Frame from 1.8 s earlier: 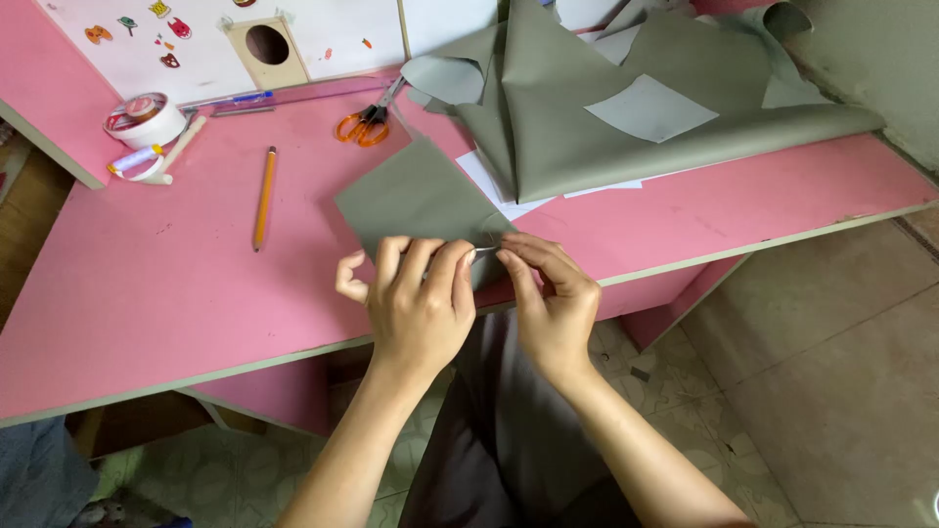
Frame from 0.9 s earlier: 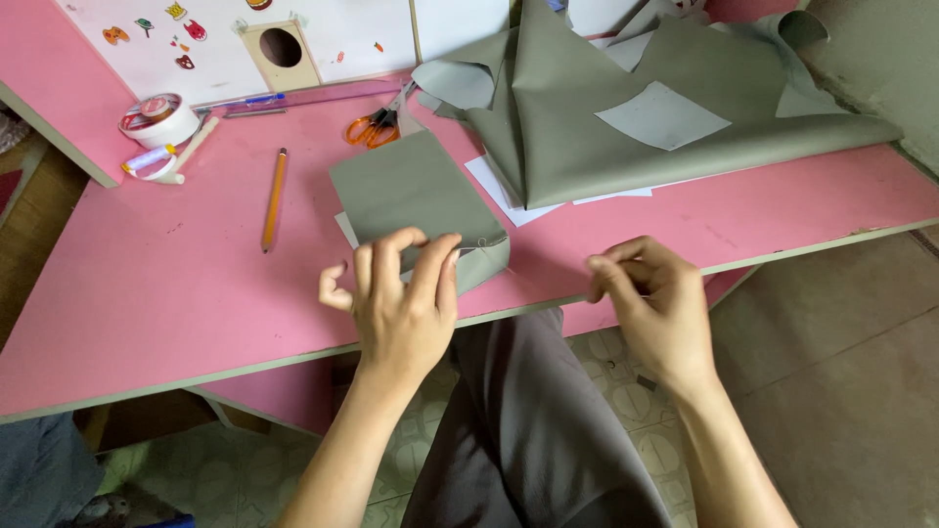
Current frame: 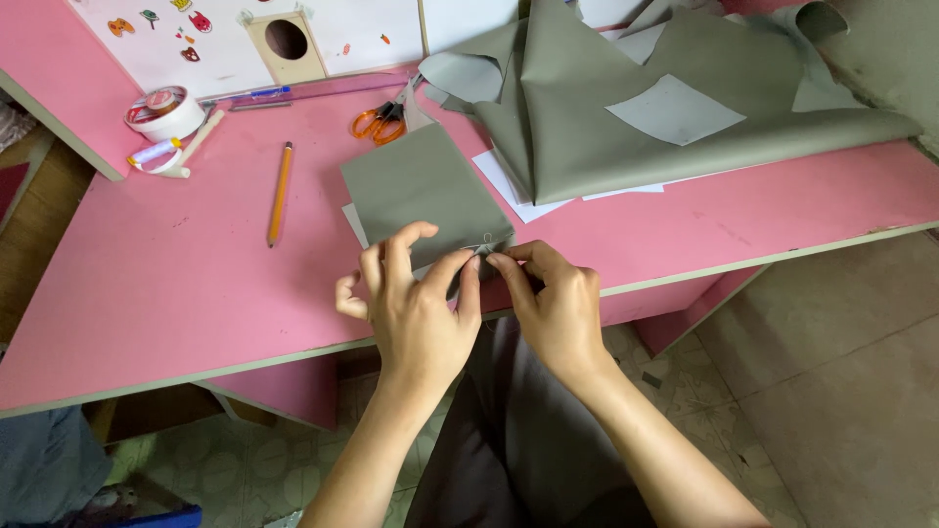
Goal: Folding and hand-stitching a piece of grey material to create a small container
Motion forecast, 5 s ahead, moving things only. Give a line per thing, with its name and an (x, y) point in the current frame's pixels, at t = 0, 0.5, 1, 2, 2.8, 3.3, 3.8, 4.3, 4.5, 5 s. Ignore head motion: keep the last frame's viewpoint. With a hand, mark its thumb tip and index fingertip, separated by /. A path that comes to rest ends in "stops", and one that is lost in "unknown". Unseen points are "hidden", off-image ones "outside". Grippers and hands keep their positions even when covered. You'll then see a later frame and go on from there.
grey cut-out container piece: (425, 202) (426, 201) (425, 201) (418, 208) (420, 206) (420, 199) (441, 205) (438, 188) stops
sewing needle with white thread: (486, 255) (485, 255) (484, 253) hidden (495, 254) (502, 237) (502, 242) (501, 244) stops
left hand: (469, 260)/(466, 263) (470, 258)/(468, 262) (469, 258)/(467, 264) (459, 275)/(473, 276) (468, 270)/(467, 271) (478, 272)/(449, 223) (473, 278)/(444, 268) (478, 262)/(479, 235) stops
right hand: (499, 255)/(505, 263) (500, 258)/(506, 264) (499, 258)/(506, 265) (502, 255)/(509, 268) (512, 261)/(502, 257) (515, 246)/(503, 246) (518, 251)/(501, 248) (514, 255)/(496, 248) (517, 257)/(497, 252) (517, 265)/(496, 255)

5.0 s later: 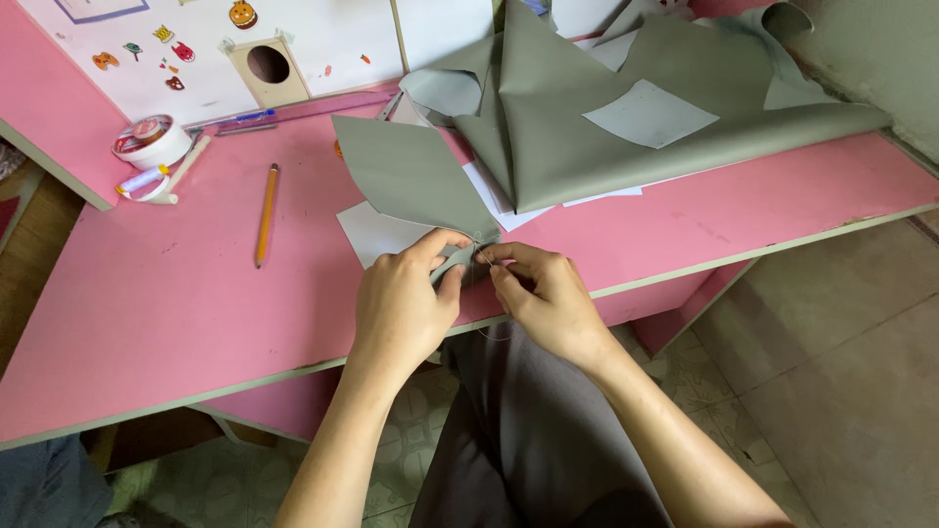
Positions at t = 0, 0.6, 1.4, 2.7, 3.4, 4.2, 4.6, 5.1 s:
left hand: (458, 275)/(467, 248) (456, 275)/(464, 251) (457, 276)/(466, 254) (435, 266)/(450, 245) (468, 250)/(481, 244) (463, 244)/(471, 224) (472, 236)/(472, 233) (439, 215)/(456, 223)
right hand: (499, 274)/(479, 265) (494, 272)/(475, 263) (492, 268)/(475, 260) (496, 260)/(489, 263) (496, 257)/(497, 266) (486, 236)/(495, 240) (480, 248)/(472, 225) (486, 243)/(486, 224)

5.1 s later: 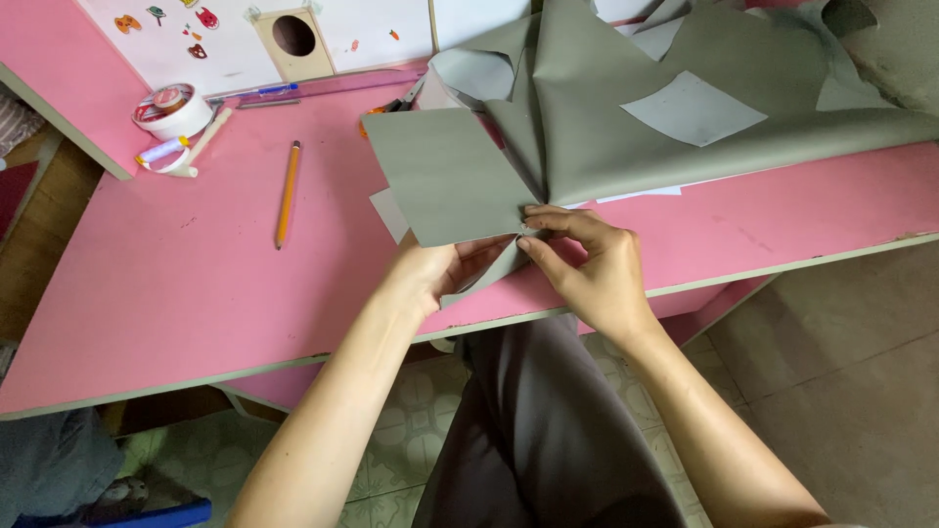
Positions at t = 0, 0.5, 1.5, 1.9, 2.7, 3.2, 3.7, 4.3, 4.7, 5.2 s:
grey cut-out container piece: (452, 197) (454, 198) (461, 187) (459, 184) (457, 198) (458, 201) (455, 204) (465, 195) stops
left hand: (472, 206)/(489, 215) (444, 198)/(450, 186) (478, 225)/(450, 195) (441, 220)/(427, 190) (457, 257)/(449, 264) (464, 256)/(445, 269) (436, 261)/(428, 272) (454, 248)/(452, 207) (462, 211)/(465, 241) (501, 237)/(506, 256)
right hand: (523, 240)/(525, 219) (554, 225)/(533, 212) (491, 246)/(490, 246) (531, 250)/(526, 219) (538, 228)/(528, 220) (541, 223)/(532, 219) (537, 228)/(526, 226) (558, 223)/(541, 220) (549, 231)/(535, 220) (554, 229)/(552, 206)

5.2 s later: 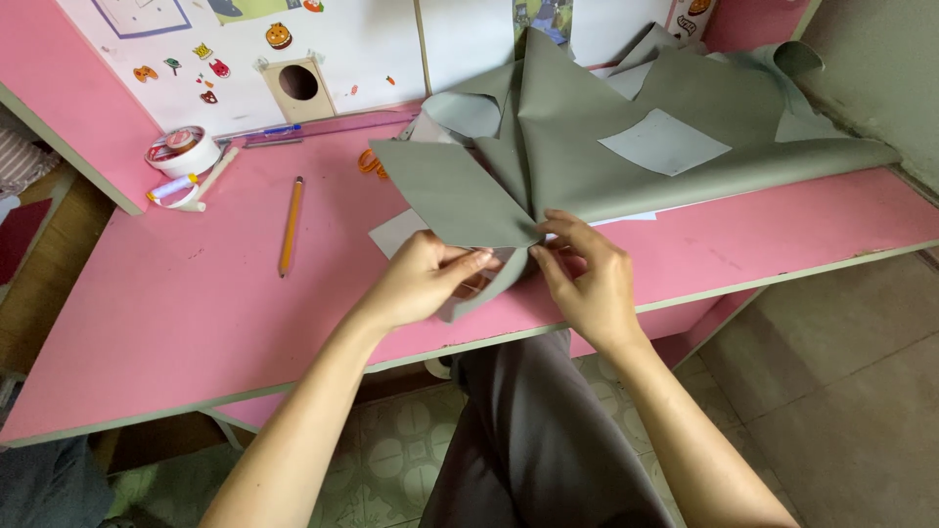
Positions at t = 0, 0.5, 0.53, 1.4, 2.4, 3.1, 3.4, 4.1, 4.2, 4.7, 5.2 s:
grey cut-out container piece: (455, 217) (462, 233) (462, 232) (474, 230) (470, 255) (465, 272) (456, 272) (463, 272) (455, 272) (458, 273) (428, 259)
left hand: (489, 257)/(494, 274) (536, 238)/(546, 235) (536, 238)/(544, 237) (552, 239)/(547, 244) (545, 239)/(539, 244) (525, 258)/(532, 258) (518, 254)/(525, 252) (553, 284)/(537, 281) (603, 292)/(557, 284) (530, 288)/(529, 310) (467, 292)/(466, 303)
right hand: (536, 249)/(534, 228) (526, 257)/(530, 213) (533, 256)/(532, 215) (580, 246)/(565, 239) (580, 264)/(562, 229) (560, 256)/(554, 232) (552, 260)/(549, 242) (561, 246)/(558, 244) (562, 254)/(561, 250) (601, 229)/(598, 232) (617, 236)/(610, 232)

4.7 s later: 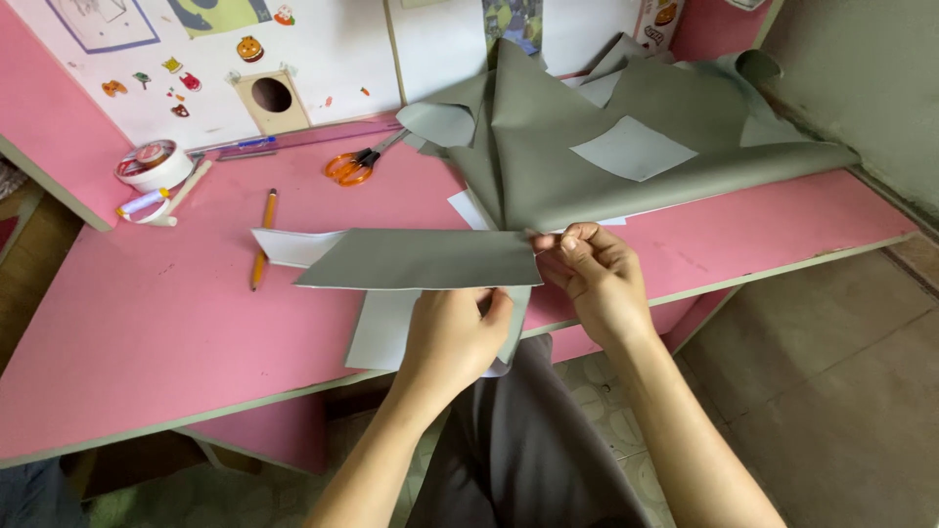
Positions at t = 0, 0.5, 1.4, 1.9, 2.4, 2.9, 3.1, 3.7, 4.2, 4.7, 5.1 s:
grey cut-out container piece: (425, 282) (394, 269) (384, 268) stops
sewing needle with white thread: (559, 239) (575, 231) (474, 316) (471, 289) (473, 283) (463, 293) (463, 293) (456, 283) (447, 299) (447, 286) (520, 229)
left hand: (497, 295)/(496, 317) (433, 301)/(433, 311) (449, 278)/(437, 280) (436, 272)/(435, 283) (432, 274)/(433, 281) (433, 280)/(436, 287) (433, 280)/(436, 287) (444, 292)/(439, 287) (427, 287)/(426, 289) (434, 295)/(435, 293) (437, 302)/(437, 295)
right hand: (566, 235)/(563, 238) (581, 242)/(574, 238) (482, 323)/(476, 319) (480, 293)/(472, 292) (484, 284)/(464, 273) (469, 297)/(454, 304) (469, 301)/(452, 310) (458, 291)/(447, 302) (456, 303)/(447, 303) (466, 262)/(471, 262) (502, 217)/(495, 225)

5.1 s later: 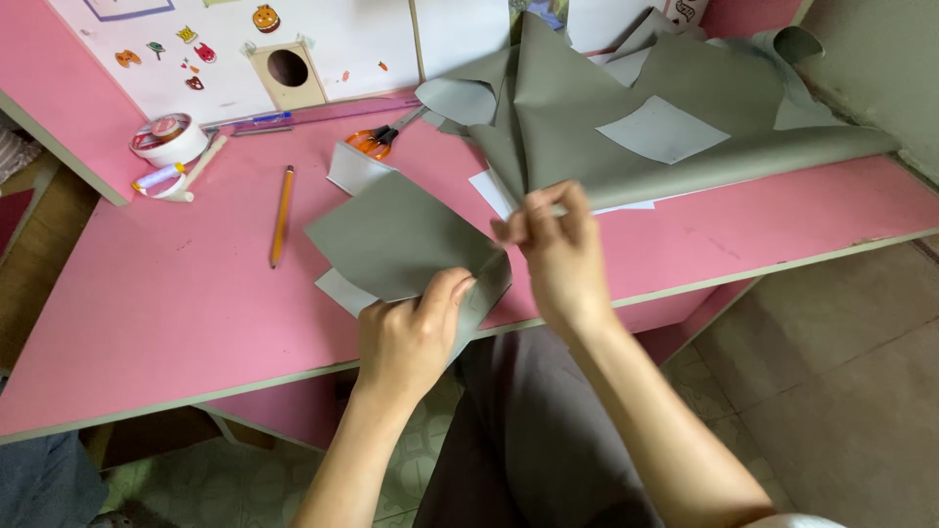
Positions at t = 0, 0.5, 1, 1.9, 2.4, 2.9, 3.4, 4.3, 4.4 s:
grey cut-out container piece: (408, 252) (409, 240) (419, 235) (423, 223) (426, 222) (421, 227) (421, 227) (412, 226) (412, 226)
sewing needle with white thread: (555, 210) (653, 186) (722, 184) (597, 202) (607, 227) (617, 229) (563, 202) (464, 254) (464, 256)
left hand: (466, 284)/(465, 277) (467, 307)/(446, 247) (447, 298)/(447, 274) (480, 274)/(470, 262) (463, 267)/(466, 267) (442, 278)/(446, 275) (436, 272)/(442, 271) (442, 266)/(437, 268) (443, 267)/(437, 269)
right hand: (536, 197)/(528, 205) (629, 171)/(629, 180) (700, 164)/(698, 172) (585, 201)/(566, 199) (621, 234)/(605, 239) (631, 231)/(614, 231) (573, 202)/(555, 181) (463, 236)/(463, 245) (465, 239)/(462, 247)

